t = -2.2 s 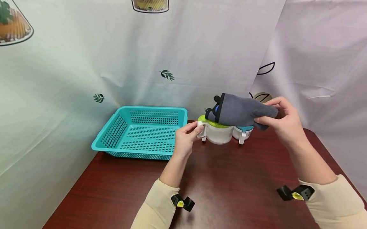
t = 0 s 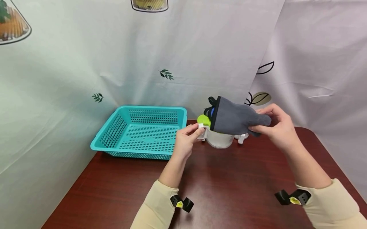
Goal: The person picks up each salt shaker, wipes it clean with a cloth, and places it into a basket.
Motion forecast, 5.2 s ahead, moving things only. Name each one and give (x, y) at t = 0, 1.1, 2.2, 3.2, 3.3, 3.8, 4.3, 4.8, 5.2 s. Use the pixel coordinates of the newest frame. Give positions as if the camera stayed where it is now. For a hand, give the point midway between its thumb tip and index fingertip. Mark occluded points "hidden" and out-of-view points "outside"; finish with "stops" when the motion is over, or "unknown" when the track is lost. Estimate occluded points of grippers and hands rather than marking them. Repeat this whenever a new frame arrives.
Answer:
salt shaker with green lid: (219, 135) (211, 137) (179, 94) (143, 90) (140, 91) (133, 96) (130, 104) (130, 113) (132, 116)
dark gray cloth: (235, 117) (235, 120) (281, 113) (295, 117) (295, 117) (296, 117) (297, 118) stops
left hand: (200, 126) (197, 124) (161, 94) (127, 93) (125, 94) (118, 100) (118, 106) (120, 114) (120, 118)
right hand: (254, 122) (256, 125) (305, 122) (317, 126) (317, 127) (319, 129) (320, 130) stops

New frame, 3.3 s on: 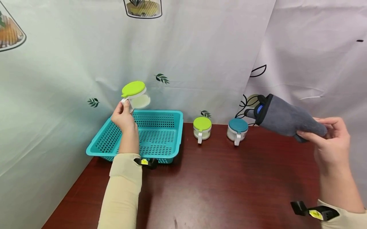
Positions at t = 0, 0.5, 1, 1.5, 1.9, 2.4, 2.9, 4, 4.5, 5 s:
salt shaker with green lid: (136, 95) (128, 100) (126, 108) (126, 117) (128, 121) (130, 125) (131, 127) (130, 130) stops
dark gray cloth: (287, 118) (287, 119) (288, 119) (289, 121) (290, 120) (292, 121) (292, 121) stops
left hand: (121, 99) (114, 104) (114, 111) (116, 118) (116, 122) (117, 126) (119, 127) (119, 134) unknown
right hand: (308, 128) (309, 130) (311, 130) (311, 131) (312, 132) (314, 131) (314, 131) stops

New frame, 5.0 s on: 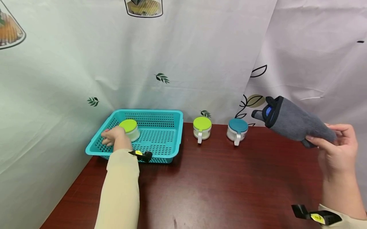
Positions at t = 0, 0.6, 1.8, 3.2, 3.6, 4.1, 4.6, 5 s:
salt shaker with blue lid: (237, 130) (237, 130) (237, 130) (234, 133) (224, 124) (210, 115) (209, 111) (219, 115)
dark gray cloth: (295, 122) (292, 122) (286, 123) (277, 126) (265, 122) (256, 120) (245, 127) (240, 129)
left hand: (107, 131) (142, 97) (225, 131) (227, 136) (212, 126) (196, 116) (196, 113) (206, 118)
right hand: (317, 132) (314, 132) (309, 134) (296, 138) (281, 135) (272, 133) (260, 133) (251, 129)

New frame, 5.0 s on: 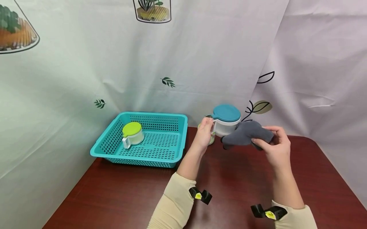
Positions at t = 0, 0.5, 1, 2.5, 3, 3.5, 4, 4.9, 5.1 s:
dark gray cloth: (247, 135) (239, 137) (236, 137) (239, 133) (238, 132) (240, 133) (241, 136) (238, 142) (239, 141)
left hand: (211, 122) (215, 124) (215, 125) (214, 128) (214, 126) (206, 126) (200, 126) (206, 122) (205, 119)
right hand: (258, 135) (248, 136) (244, 134) (225, 142) (225, 142) (234, 144) (244, 147) (244, 142) (247, 141)

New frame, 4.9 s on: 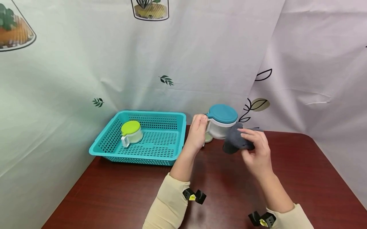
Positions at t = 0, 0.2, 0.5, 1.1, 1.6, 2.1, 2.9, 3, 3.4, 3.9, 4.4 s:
salt shaker with blue lid: (222, 121) (222, 122) (222, 123) (221, 126) (221, 127) (221, 130) (220, 136) (221, 135) (223, 134) (223, 135) (227, 138)
dark gray cloth: (236, 139) (237, 138) (243, 133) (244, 134) (243, 139) (245, 135) (257, 121) (259, 119) (249, 121) (246, 128) (244, 123)
right hand: (243, 140) (245, 138) (251, 132) (252, 131) (251, 135) (252, 134) (272, 123) (275, 121) (258, 127) (255, 133) (251, 130)

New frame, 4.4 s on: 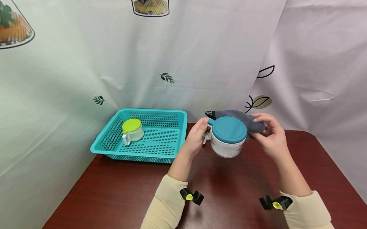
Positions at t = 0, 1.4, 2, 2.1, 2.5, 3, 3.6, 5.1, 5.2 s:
salt shaker with blue lid: (228, 136) (229, 140) (235, 143) (234, 143) (233, 141) (238, 145) (226, 134) (224, 126) (224, 126)
dark gray cloth: (245, 121) (248, 127) (247, 123) (249, 125) (255, 136) (251, 124) (251, 136) (245, 138) (245, 138)
left hand: (207, 124) (210, 128) (215, 131) (215, 131) (213, 131) (219, 133) (206, 122) stops
right hand: (253, 128) (258, 137) (252, 128) (253, 129) (257, 130) (252, 126) (260, 132) (250, 137) (249, 137)

